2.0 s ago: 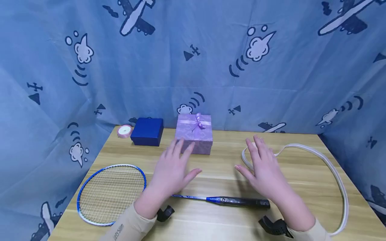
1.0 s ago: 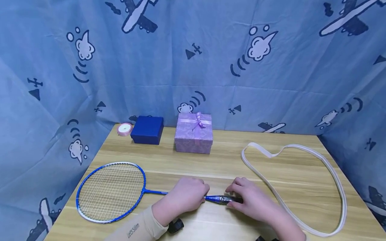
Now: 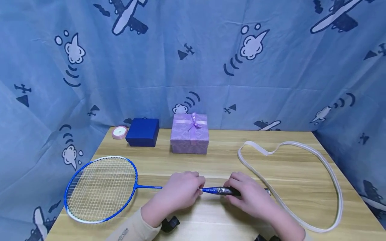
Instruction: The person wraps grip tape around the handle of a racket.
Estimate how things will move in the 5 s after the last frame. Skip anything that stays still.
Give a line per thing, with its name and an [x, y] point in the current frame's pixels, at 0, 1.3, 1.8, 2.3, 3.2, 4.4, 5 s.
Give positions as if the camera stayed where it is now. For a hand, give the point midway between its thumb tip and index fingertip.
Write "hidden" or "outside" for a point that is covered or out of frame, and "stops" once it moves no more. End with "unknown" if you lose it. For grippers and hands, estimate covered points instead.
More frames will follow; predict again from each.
blue badminton racket: [160, 187] [160, 154] [150, 150] [147, 150] [149, 141] [154, 142] [161, 141]
white grip tape strip: [338, 220] [338, 220] [342, 210] [341, 212] [329, 209] [311, 215] [314, 217]
left hand: [207, 191] [209, 165] [204, 162] [200, 157] [198, 144] [199, 142] [207, 142]
right hand: [231, 193] [260, 139] [265, 147] [264, 130] [221, 149] [216, 147] [218, 147]

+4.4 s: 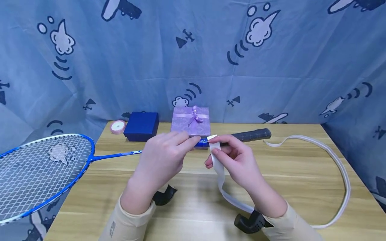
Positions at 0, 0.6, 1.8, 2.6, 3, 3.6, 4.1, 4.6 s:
blue badminton racket: [138, 153] [142, 152] [135, 156] [136, 159] [131, 161] [138, 163] stops
white grip tape strip: [326, 225] [330, 228] [321, 221] [312, 217] stops
left hand: [199, 141] [207, 142] [200, 140] [206, 146] [201, 144] [207, 148] [209, 147] [204, 150]
right hand: [218, 147] [221, 146] [220, 154] [217, 151] [216, 155] stops

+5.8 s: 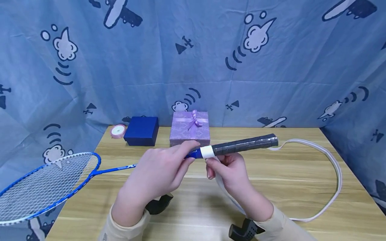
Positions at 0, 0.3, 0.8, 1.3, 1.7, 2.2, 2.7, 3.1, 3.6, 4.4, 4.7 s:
blue badminton racket: [133, 166] [138, 165] [142, 166] [143, 165] [143, 165] [142, 165] [136, 168] stops
white grip tape strip: [308, 220] [309, 219] [306, 216] [307, 215] [307, 215] [292, 208] [291, 207] stops
left hand: [203, 154] [204, 152] [212, 154] [210, 154] [208, 155] [206, 150] stops
right hand: [213, 158] [215, 156] [215, 155] [215, 154] [215, 156] [212, 167] [209, 162] [208, 160] [209, 160] [208, 161] [210, 165]

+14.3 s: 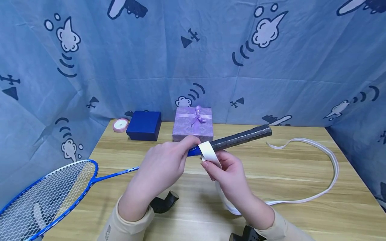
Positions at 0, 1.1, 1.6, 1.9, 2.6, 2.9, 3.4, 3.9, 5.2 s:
blue badminton racket: [136, 169] [142, 158] [153, 148] [149, 150] [145, 154] [146, 155] [145, 157] [149, 159] [146, 158]
left hand: [201, 147] [209, 153] [218, 147] [215, 148] [207, 143] [206, 143] [207, 143] [213, 148] [216, 147]
right hand: [210, 162] [219, 154] [231, 150] [227, 152] [226, 154] [226, 153] [222, 155] stops

